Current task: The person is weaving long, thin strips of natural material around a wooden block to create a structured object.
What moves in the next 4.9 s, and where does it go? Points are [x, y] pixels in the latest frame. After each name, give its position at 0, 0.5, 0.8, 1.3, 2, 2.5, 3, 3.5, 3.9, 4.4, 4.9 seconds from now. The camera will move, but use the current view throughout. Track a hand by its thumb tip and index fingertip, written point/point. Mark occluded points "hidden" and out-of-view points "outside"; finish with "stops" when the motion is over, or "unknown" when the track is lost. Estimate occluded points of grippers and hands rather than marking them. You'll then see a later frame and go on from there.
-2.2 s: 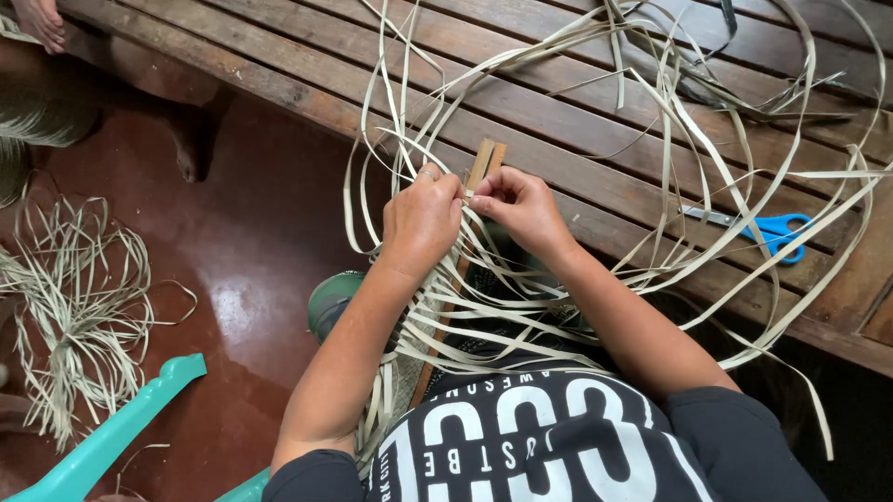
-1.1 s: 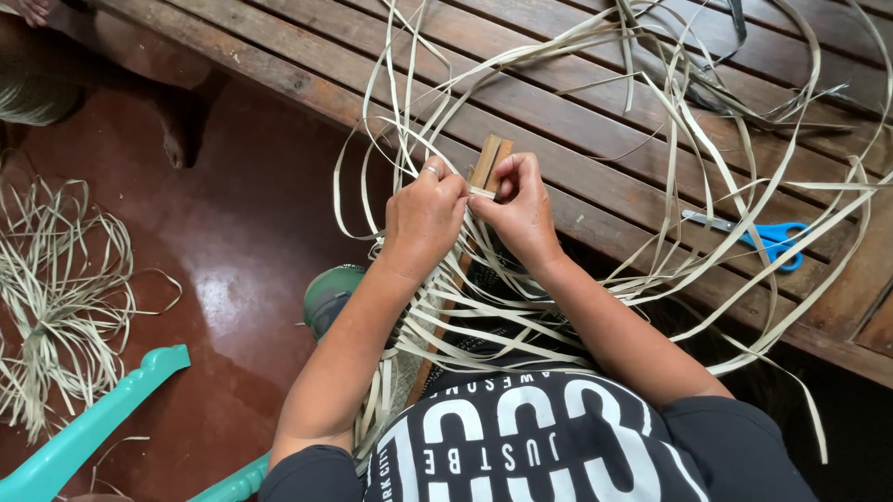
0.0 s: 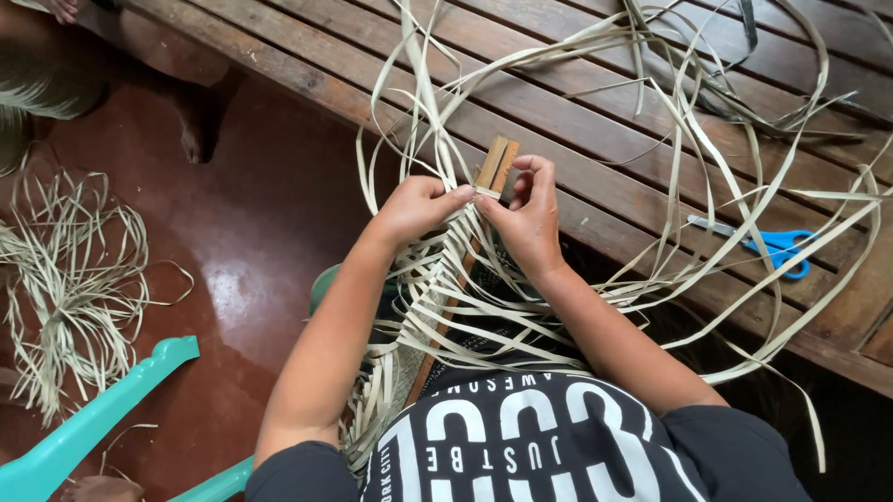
left hand: [470, 195]/[449, 218] [492, 218]/[452, 218] [474, 219]/[459, 212] [470, 209]/[457, 195] [465, 202]/[466, 215] [476, 195]/[437, 233] [473, 209]/[455, 222] [476, 209]/[467, 214] [478, 203]/[465, 214] [486, 201]/[477, 211] [484, 205]/[479, 207]
right hand: [482, 201]/[517, 165] [480, 201]/[479, 195] [480, 204]/[481, 198] [484, 207]/[481, 202] [482, 210]/[479, 202] [481, 202]/[479, 200] [479, 201]/[485, 192] [474, 184]/[478, 181] [484, 202]/[491, 197] [487, 205]/[501, 198] [488, 215]/[480, 212]

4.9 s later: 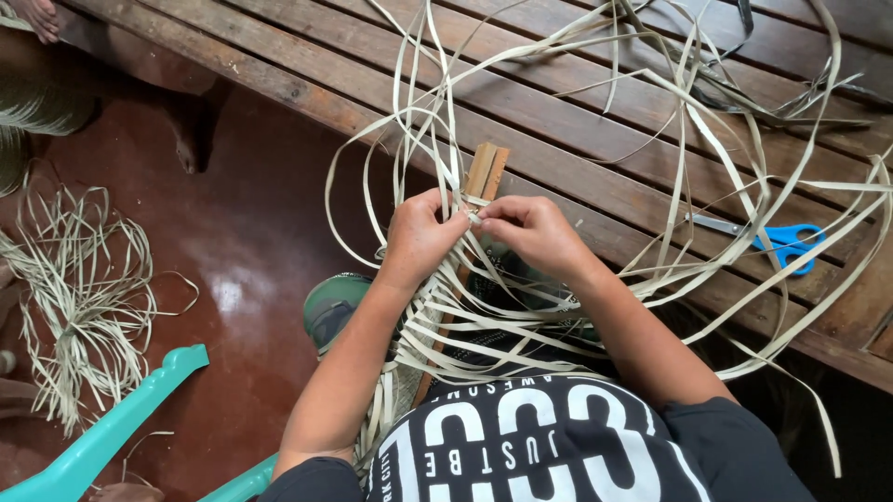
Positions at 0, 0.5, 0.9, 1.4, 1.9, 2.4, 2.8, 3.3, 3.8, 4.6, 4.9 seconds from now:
left hand: [474, 215]/[470, 216] [468, 214]/[457, 226] [464, 199]/[462, 191] [396, 120]/[380, 116] [446, 232]/[434, 237] [443, 231]/[427, 238] [461, 179]/[470, 184] [284, 110]/[245, 98] [449, 226]/[442, 234] [434, 235]/[447, 227] [450, 242]/[453, 235]
right hand: [479, 225]/[472, 222] [463, 190]/[467, 158] [481, 209]/[471, 190] [467, 214]/[479, 183] [463, 212]/[461, 201] [460, 211]/[458, 210] [461, 217]/[459, 216] [460, 215]/[460, 209] [461, 208]/[461, 207] [453, 206]/[460, 189] [441, 230]/[450, 224]

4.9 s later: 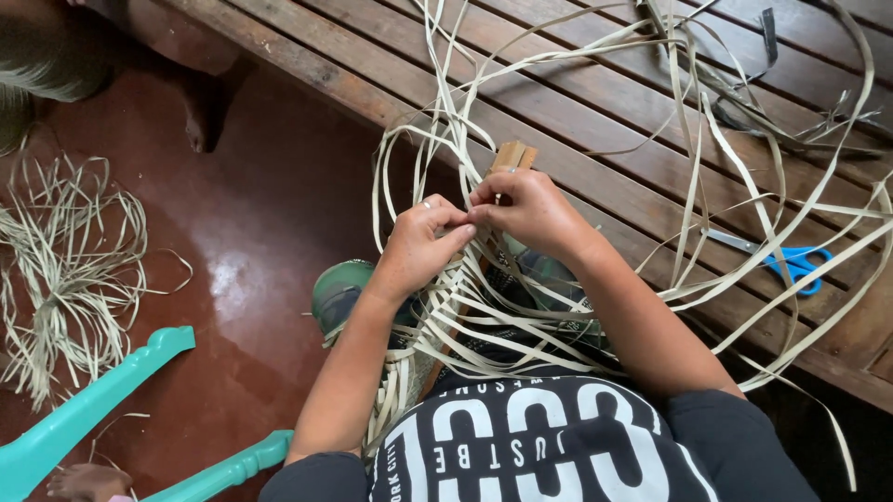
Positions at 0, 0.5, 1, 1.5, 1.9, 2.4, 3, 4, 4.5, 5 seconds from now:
braid of long pale leaf strips: [455, 279] [456, 280] [462, 279] [465, 277] [462, 278] [463, 283] [468, 298] [468, 291] [473, 285] [481, 291]
left hand: [474, 232]/[477, 226] [478, 233]/[476, 235] [482, 232]/[482, 231] [484, 227]/[486, 226] [454, 217]/[466, 223] [487, 227]/[481, 227] [495, 236]/[488, 230] [496, 229]/[497, 226] [497, 222]/[495, 223] [498, 221]/[491, 224]
right hand: [467, 220]/[476, 214] [467, 215]/[482, 208] [490, 220]/[497, 218] [510, 242]/[519, 225] [494, 248]/[513, 249] [497, 244]/[500, 236] [499, 223]/[506, 228] [495, 211]/[512, 210] [511, 241]/[527, 222] [494, 213]/[494, 215]

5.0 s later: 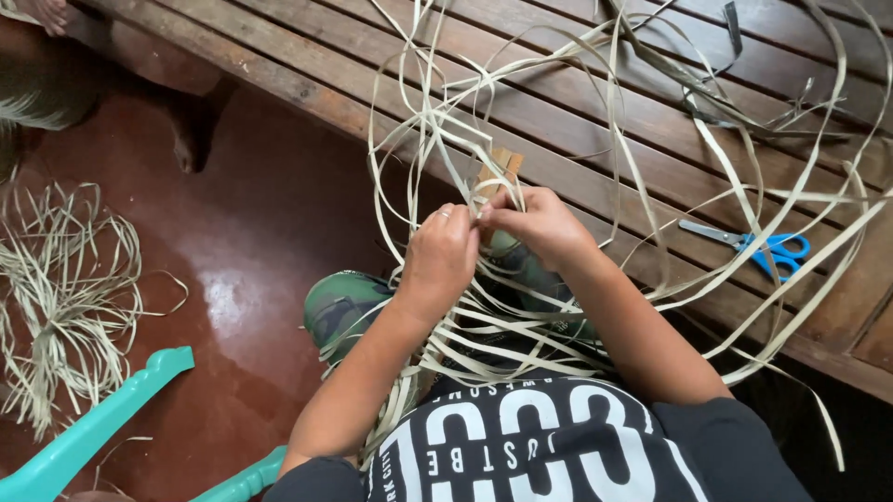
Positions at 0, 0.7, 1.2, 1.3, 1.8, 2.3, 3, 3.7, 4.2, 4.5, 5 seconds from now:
braid of long pale leaf strips: [463, 297] [454, 294] [456, 298] [455, 297] [455, 295] [457, 297] [457, 295] [453, 288] [448, 273] stops
left hand: [477, 227]/[470, 230] [476, 222]/[471, 222] [484, 226]/[477, 223] [482, 229]/[472, 234] [485, 235]/[481, 237] [491, 228]/[472, 234] [496, 212]/[482, 224] [491, 205]/[477, 210] [379, 90]/[382, 88] [390, 136]/[349, 90] [441, 235]/[451, 228]
right hand: [470, 219]/[471, 222] [476, 198]/[506, 195] [467, 194]/[496, 196] [468, 193]/[489, 196] [499, 219]/[508, 219] [496, 206]/[504, 200] [502, 188]/[547, 126] [520, 228]/[503, 216] [549, 244]/[564, 189] [548, 229]/[541, 209] [485, 215]/[479, 209]

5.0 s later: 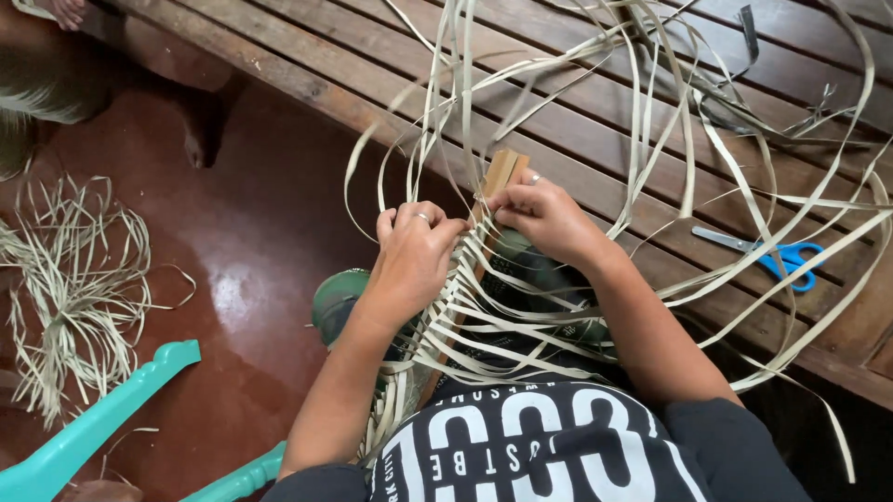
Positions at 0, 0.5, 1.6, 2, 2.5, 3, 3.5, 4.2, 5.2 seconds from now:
left hand: [451, 236]/[461, 230] [429, 254]/[429, 259] [497, 195]/[488, 197] [504, 170]/[487, 183] [496, 214]/[473, 216] [474, 206]/[470, 218] [471, 203]/[466, 215] [475, 213]/[467, 217] [474, 215]/[468, 230]

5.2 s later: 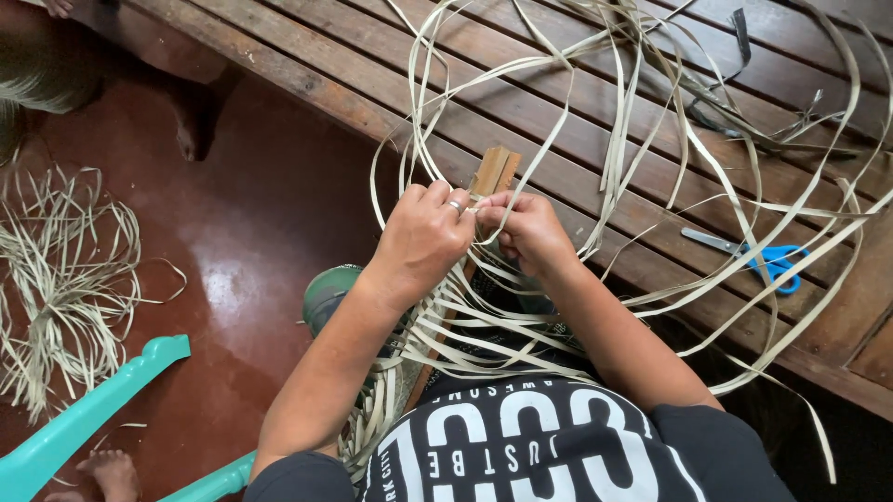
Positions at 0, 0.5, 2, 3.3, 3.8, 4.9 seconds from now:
left hand: [465, 211]/[458, 226] [203, 221]/[228, 217] [476, 218]/[466, 226] [458, 209]/[445, 222] [447, 223]/[453, 221] [468, 224]/[466, 231]
right hand: [478, 214]/[478, 212] [475, 208]/[476, 204] [480, 210]/[479, 212] [489, 206]/[473, 198] [466, 210]/[465, 204] [464, 199]/[472, 203]

